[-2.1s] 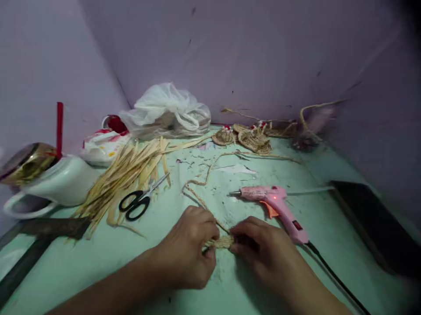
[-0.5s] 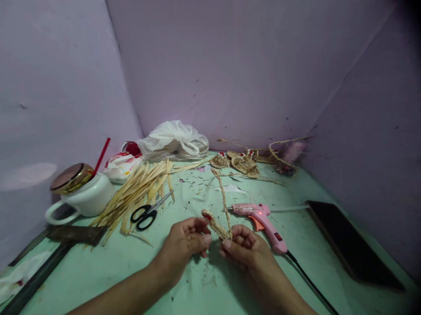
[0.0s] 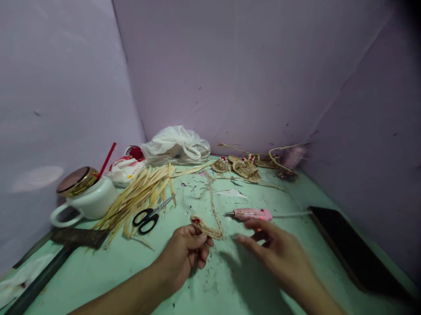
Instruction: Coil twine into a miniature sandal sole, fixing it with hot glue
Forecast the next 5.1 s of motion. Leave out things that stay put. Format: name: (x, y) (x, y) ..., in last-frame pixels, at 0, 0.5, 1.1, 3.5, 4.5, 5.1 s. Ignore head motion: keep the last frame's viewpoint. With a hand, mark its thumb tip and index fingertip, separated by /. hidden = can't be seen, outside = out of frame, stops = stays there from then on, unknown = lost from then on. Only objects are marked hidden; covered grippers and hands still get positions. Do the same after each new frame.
coiled twine sandal sole with braided tail: (207, 230) (207, 232) (209, 237) (211, 240) (216, 246) (216, 249)
pink hot glue gun: (261, 216) (261, 219) (273, 213) hidden (269, 242) (271, 242)
left hand: (212, 234)/(208, 238) (208, 236)/(208, 240) (209, 239)/(207, 245) (214, 240)/(208, 246) (218, 248)/(210, 254) (220, 251)/(213, 257)
right hand: (237, 235)/(241, 229) (267, 245)/(280, 252) (279, 236)/(262, 231) unknown

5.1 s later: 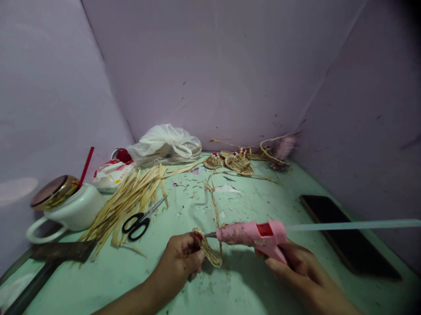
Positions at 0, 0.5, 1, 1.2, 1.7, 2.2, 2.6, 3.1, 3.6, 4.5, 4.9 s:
coiled twine sandal sole with braided tail: (209, 250) (210, 252) (211, 254) (211, 254) (208, 250) (207, 247) (199, 237) (200, 239) (207, 249) (209, 259) (210, 259)
pink hot glue gun: (264, 236) (265, 236) (266, 237) (265, 238) (264, 238) (260, 239) (262, 202) (254, 206) stops
left hand: (212, 252)/(206, 258) (212, 253)/(207, 261) (211, 256)/(210, 261) (213, 256)/(212, 262) (211, 251)/(206, 258) (208, 247)/(203, 255) (202, 240)/(199, 247) (204, 240)/(201, 249) (209, 247)/(207, 256) (214, 258)/(207, 266) (213, 260)/(206, 266)
right hand: (266, 253)/(259, 246) (267, 253)/(262, 247) (264, 254)/(255, 249) (264, 255)/(255, 244) (263, 256)/(256, 251) (262, 255)/(259, 255) (263, 222)/(258, 223) (231, 225)/(230, 224) (218, 241)/(216, 236) (213, 258)/(214, 243) (213, 254)/(230, 241)

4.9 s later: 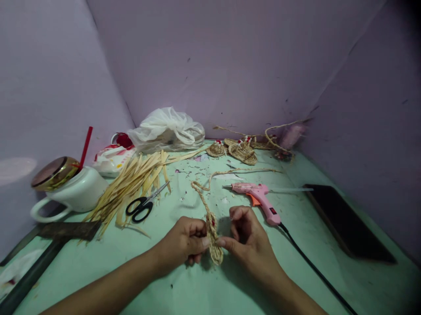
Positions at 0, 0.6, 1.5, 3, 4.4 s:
coiled twine sandal sole with braided tail: (214, 241) (203, 254) (206, 252) (200, 254) (207, 251)
left hand: (218, 242)/(209, 247) (192, 258)/(189, 265) (197, 267)/(199, 259) (189, 257)/(195, 263) (196, 269)/(197, 261)
right hand: (216, 236)/(234, 225) (228, 249)/(211, 242) (219, 249)/(222, 257) (205, 257)/(202, 249) (224, 247)/(222, 257)

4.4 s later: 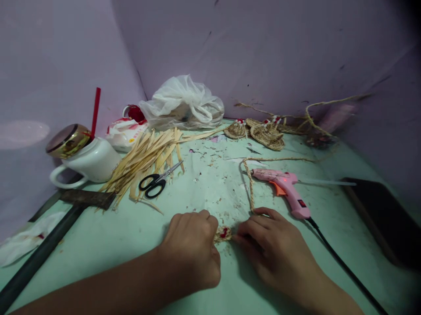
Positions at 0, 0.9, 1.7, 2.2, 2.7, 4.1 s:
coiled twine sandal sole with braided tail: (222, 234) (222, 236) (214, 241) (217, 239) (221, 237) (221, 237)
left hand: (210, 250)/(210, 242) (210, 251)/(211, 243) (207, 243)/(210, 242) (210, 249)/(210, 245) (209, 247)/(210, 248) (209, 242)/(208, 247)
right hand: (242, 234)/(238, 243) (239, 234)/(238, 244) (222, 244)/(216, 243) (222, 245)/(216, 247) (230, 241)/(223, 237) (230, 243)/(227, 248)

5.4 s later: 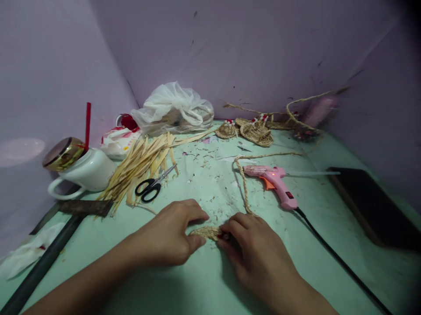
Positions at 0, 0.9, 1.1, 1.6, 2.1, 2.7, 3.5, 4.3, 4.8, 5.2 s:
coiled twine sandal sole with braided tail: (208, 233) (209, 217) (210, 216) (205, 208) (201, 202) (200, 201) (200, 201) (201, 202) (204, 203) (205, 204)
pink hot glue gun: (273, 176) (273, 176) (273, 176) (273, 175) (309, 165) (259, 191) (255, 193) (258, 190) stops
left hand: (199, 238)/(208, 231) (196, 221)/(200, 222) (196, 219)/(202, 220) (192, 213)/(197, 216) (188, 205)/(193, 205) (189, 204)/(194, 203) (189, 205)/(194, 206) (190, 204)/(196, 203) (192, 204)/(198, 202) (194, 207)/(200, 204)
right hand: (224, 238)/(220, 241) (236, 223)/(226, 228) (245, 222)/(229, 224) (272, 188)/(280, 193) (295, 190)/(283, 177) (269, 210)/(252, 200) (261, 211)/(244, 200) (263, 207)/(247, 199) (263, 206)/(256, 208) (263, 207)/(254, 207)

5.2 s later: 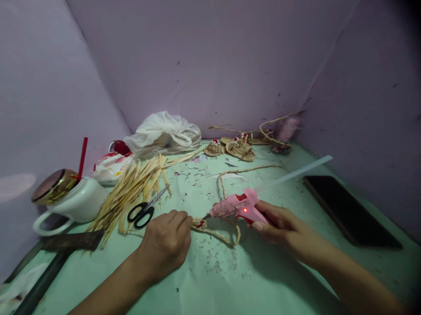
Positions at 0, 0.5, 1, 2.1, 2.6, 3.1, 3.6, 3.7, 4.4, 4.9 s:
coiled twine sandal sole with braided tail: (198, 224) (200, 227) (198, 234) (202, 232) (206, 236) (211, 245) (215, 251) (215, 250) (220, 252) (221, 252)
pink hot glue gun: (243, 206) (241, 207) (264, 185) stops
left hand: (187, 228)/(193, 225) (190, 231)/(196, 226) (188, 238)/(194, 237) (191, 237)/(198, 232) (194, 240)/(202, 237) (197, 246)/(207, 245) (201, 253)/(212, 249) (202, 254)/(212, 250) (206, 255)/(214, 251) (206, 255)/(218, 250)
right hand: (248, 221)/(242, 222) (246, 224)/(243, 225) (259, 196)/(260, 197) (225, 237)/(227, 236) (228, 229)/(228, 230) (227, 229)/(225, 226) (225, 231)/(218, 230) (224, 231)/(217, 231) (220, 240)/(212, 239) (225, 236)/(209, 230)

